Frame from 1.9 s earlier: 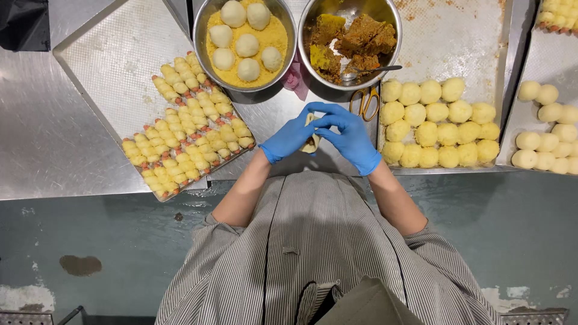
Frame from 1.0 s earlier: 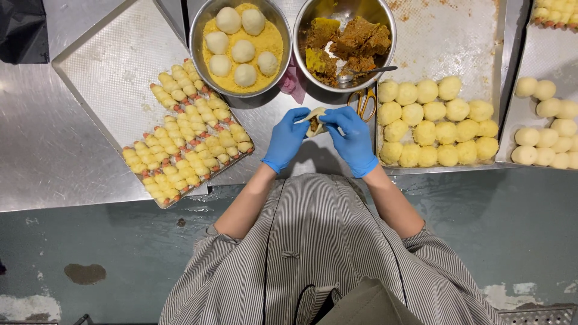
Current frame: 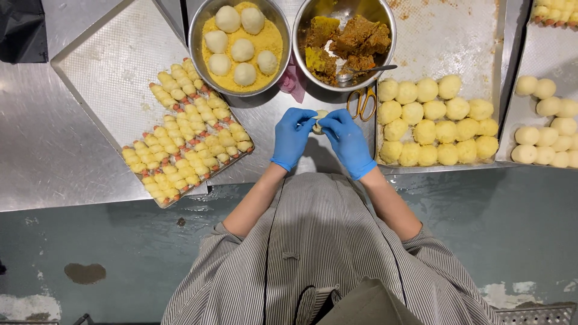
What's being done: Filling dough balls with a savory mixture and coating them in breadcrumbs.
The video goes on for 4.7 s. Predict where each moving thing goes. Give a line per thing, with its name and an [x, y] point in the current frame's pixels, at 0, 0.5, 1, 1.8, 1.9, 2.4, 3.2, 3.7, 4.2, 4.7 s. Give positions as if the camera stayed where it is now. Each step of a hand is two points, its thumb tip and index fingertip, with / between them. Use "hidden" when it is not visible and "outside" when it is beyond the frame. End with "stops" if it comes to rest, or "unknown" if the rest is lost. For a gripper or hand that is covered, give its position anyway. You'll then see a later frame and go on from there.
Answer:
filled dough ball: [321, 121] [319, 124] [325, 123] [309, 138] [307, 138] [311, 135] [307, 116] [302, 109] [307, 115] [294, 116]
left hand: [313, 120]/[314, 114] [315, 128]/[317, 118] [322, 125]/[320, 110] [307, 112]/[318, 118] [308, 110]/[321, 118] [304, 109]/[316, 113] [293, 107]/[302, 99] [283, 101]/[293, 90] [306, 110]/[304, 94] [292, 112]/[290, 97]
right hand: [324, 131]/[323, 122] [326, 127]/[327, 114] [323, 126]/[332, 116] [316, 147]/[311, 125] [317, 139]/[312, 124] [317, 132]/[310, 118] [315, 125]/[314, 99] [310, 139]/[321, 104] [324, 123]/[320, 116] [307, 140]/[304, 130]

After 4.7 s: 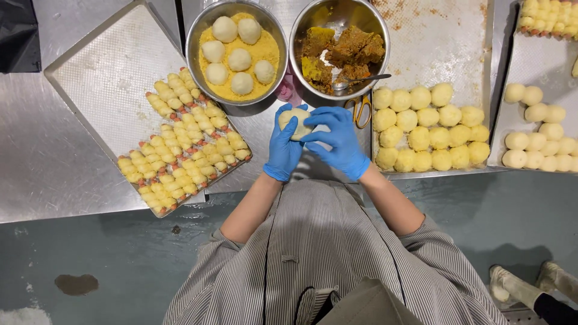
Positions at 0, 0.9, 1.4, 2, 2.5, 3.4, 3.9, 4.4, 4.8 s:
steel bowl of breadcrumbs: [237, 52] [237, 52] [242, 69] [311, 148] [316, 150] [321, 146] stops
filled dough ball: [294, 123] [263, 53] [339, 160] stops
filled dough ball: [239, 60] [239, 60] [239, 60] [239, 60] [239, 60] [316, 152] stops
left hand: [291, 119]/[290, 105] [254, 113]/[258, 112] [249, 114]/[250, 107] [290, 183]/[294, 181] [308, 146]/[309, 140] [299, 142]/[300, 134] stops
right hand: [306, 147]/[304, 137] [268, 71]/[255, 55] [344, 116]/[342, 105] [349, 128]/[347, 118] [338, 147]/[334, 129] [312, 159]/[311, 142] [317, 149]/[311, 141] [313, 164]/[311, 148] [315, 160]/[313, 144]

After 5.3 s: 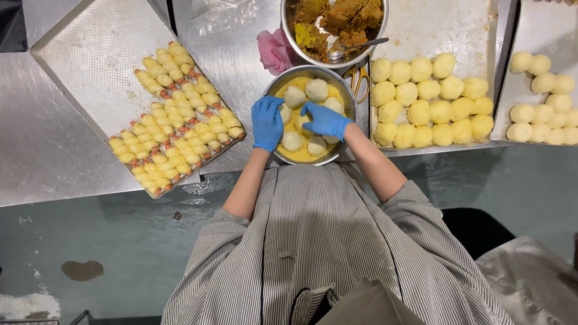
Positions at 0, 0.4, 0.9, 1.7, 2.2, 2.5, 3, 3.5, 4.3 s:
steel bowl of breadcrumbs: [309, 115] [306, 117] [310, 121] [308, 126] [307, 119] stops
filled dough ball: [305, 122] [304, 121] [316, 119] [454, 79] [452, 71] stops
filled dough ball: [333, 107] [333, 107] [333, 107] [333, 107] [328, 105] [318, 111] [309, 116] stops
left hand: [278, 110]/[281, 100] [265, 112]/[255, 91] [270, 121]/[257, 108] [269, 125]/[252, 115] [266, 120]/[255, 105] [267, 118]/[258, 102] [269, 119]/[259, 106] stops
right hand: [304, 127]/[303, 114] [302, 130]/[297, 113] [316, 128]/[312, 116] [457, 82]/[458, 67] [330, 111]/[336, 92] [310, 124]/[321, 101] [309, 129]/[305, 109] [303, 128]/[304, 106] [304, 130]/[304, 114]

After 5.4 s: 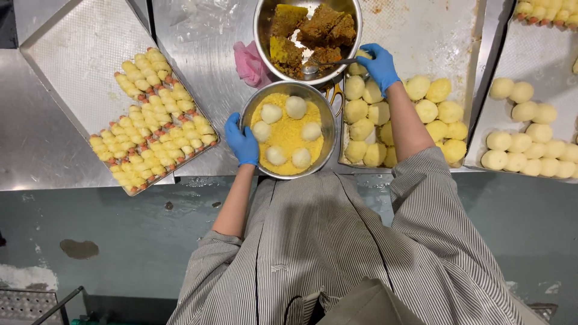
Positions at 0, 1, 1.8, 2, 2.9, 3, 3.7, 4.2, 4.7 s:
steel bowl of breadcrumbs: [288, 130] [288, 122] [289, 123] [290, 122] [287, 128] [288, 128] [295, 117] stops
filled dough ball: [359, 64] [361, 53] stops
filled dough ball: [296, 107] [292, 100] [291, 114] [292, 112] [383, 61] [381, 64] [386, 55] stops
filled dough ball: [271, 113] [271, 113] [271, 113] [271, 113] [271, 113] [271, 113] [271, 113] [281, 111] [288, 107]
left hand: [246, 128]/[236, 114] [245, 122]/[239, 108] [245, 123]/[240, 109] [247, 122]/[241, 108] [247, 125]/[240, 114] [247, 126]/[240, 114] [251, 118]/[244, 105] stops
right hand: [357, 58]/[361, 48] [282, 121]/[284, 109] [289, 124]/[287, 102] [286, 125]/[289, 100] [383, 65]/[390, 47] [381, 66]/[386, 47] [281, 134]/[287, 124] [287, 119]/[277, 99] [283, 118]/[288, 99]

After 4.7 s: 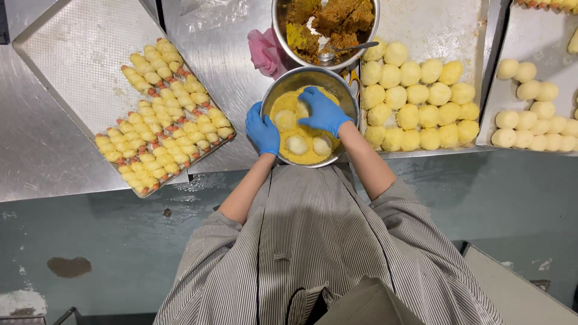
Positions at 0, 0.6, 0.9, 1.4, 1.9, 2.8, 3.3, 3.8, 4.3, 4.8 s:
filled dough ball: [338, 120] [338, 120] [338, 120] [338, 120] [338, 120] [338, 120] [338, 120] [338, 120] [338, 120] [309, 115]
filled dough ball: [303, 107] [322, 106] [427, 49] [417, 47] stops
filled dough ball: [284, 120] [284, 120] [284, 120] [284, 120] [284, 120] [292, 112] [296, 108] [450, 45] [441, 48] [441, 48]
right hand: [299, 117]/[303, 99] [319, 116]/[319, 98] [420, 52]/[434, 38] [408, 52]/[425, 32] [306, 126]/[299, 103] [297, 118]/[301, 98] [298, 117]/[292, 103] [445, 56]/[453, 36] [431, 57]/[437, 43] [309, 120]/[301, 110]

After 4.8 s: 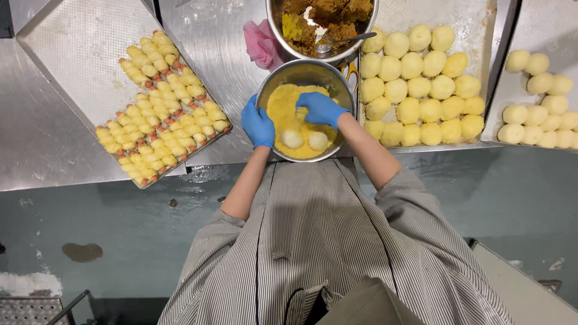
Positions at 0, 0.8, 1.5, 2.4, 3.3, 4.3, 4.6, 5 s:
filled dough ball: [303, 112] [308, 100] [320, 106] [466, 31] stops
filled dough ball: [292, 138] [292, 138] [292, 138] [292, 138] [294, 116] [280, 111] [281, 114] [291, 114]
filled dough ball: [318, 141] [318, 141] [318, 141] [318, 141] [325, 115] [319, 112] [321, 111] [319, 102]
left hand: [261, 110]/[256, 95] [258, 110]/[253, 96] [261, 112]/[256, 100] [281, 117]/[281, 103] [300, 108]/[294, 79] [293, 129]/[290, 110] [288, 124]/[292, 113] [291, 124]/[291, 110]
right hand: [304, 117]/[296, 106] [295, 106]/[301, 86] [308, 119]/[312, 107] [415, 67]/[424, 55] [312, 104]/[323, 68] [311, 126]/[313, 102] [311, 123]/[313, 104] [317, 109]/[317, 93]

